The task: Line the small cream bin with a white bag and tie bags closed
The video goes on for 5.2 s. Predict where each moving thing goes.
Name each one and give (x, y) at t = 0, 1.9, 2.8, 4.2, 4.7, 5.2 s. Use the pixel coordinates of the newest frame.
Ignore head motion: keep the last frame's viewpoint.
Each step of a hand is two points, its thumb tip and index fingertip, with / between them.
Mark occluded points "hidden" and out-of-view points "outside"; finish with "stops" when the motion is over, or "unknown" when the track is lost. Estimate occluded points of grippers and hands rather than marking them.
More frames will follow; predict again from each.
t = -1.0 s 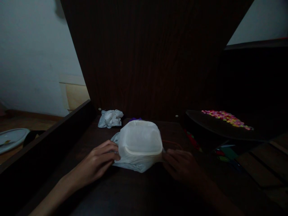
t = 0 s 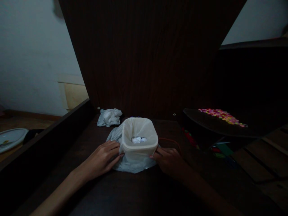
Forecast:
small cream bin: (140, 143) (139, 146) (138, 147) (136, 146) (135, 147) (137, 145)
white plastic liner bag: (135, 150) (130, 151) (127, 153) (129, 154) stops
left hand: (122, 154)/(124, 156) (135, 121)/(137, 121) (133, 114)/(137, 112) unknown
right hand: (153, 157)/(152, 157) (129, 145)/(129, 141) (134, 140)/(127, 137) (135, 166)/(141, 153) (130, 163)/(136, 154) (173, 155)/(162, 122)

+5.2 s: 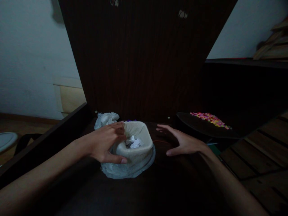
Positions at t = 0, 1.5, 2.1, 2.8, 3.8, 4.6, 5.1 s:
brown bin rim ring: (162, 146) (134, 135) (136, 137) (136, 138) (136, 139) (136, 136) (135, 135)
left hand: (126, 162)/(126, 147) (129, 116)/(131, 121) (131, 151)/(132, 120) (127, 154)/(131, 120) (126, 154)/(132, 124) (126, 152)/(128, 122) (119, 166)/(113, 150)
right hand: (166, 155)/(157, 126) (144, 153)/(134, 121) (145, 155)/(133, 121) (147, 154)/(135, 122) (147, 156)/(131, 124) (146, 154)/(136, 121) (151, 161)/(148, 146)

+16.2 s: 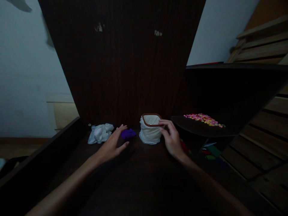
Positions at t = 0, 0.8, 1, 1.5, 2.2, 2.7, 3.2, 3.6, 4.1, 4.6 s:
left hand: (128, 142)/(128, 128) (126, 172)/(129, 155) (125, 173)/(130, 155) stops
right hand: (160, 128)/(159, 125) (135, 170)/(131, 156) stops

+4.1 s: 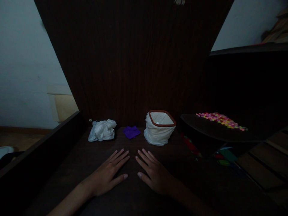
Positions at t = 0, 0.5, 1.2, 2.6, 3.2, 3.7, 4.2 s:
right hand: (139, 175)/(135, 158) (139, 175)/(134, 158) (139, 176)/(135, 158) (139, 175)/(135, 158) (139, 175)/(135, 158) (141, 174)/(136, 159) (160, 130)/(157, 123)

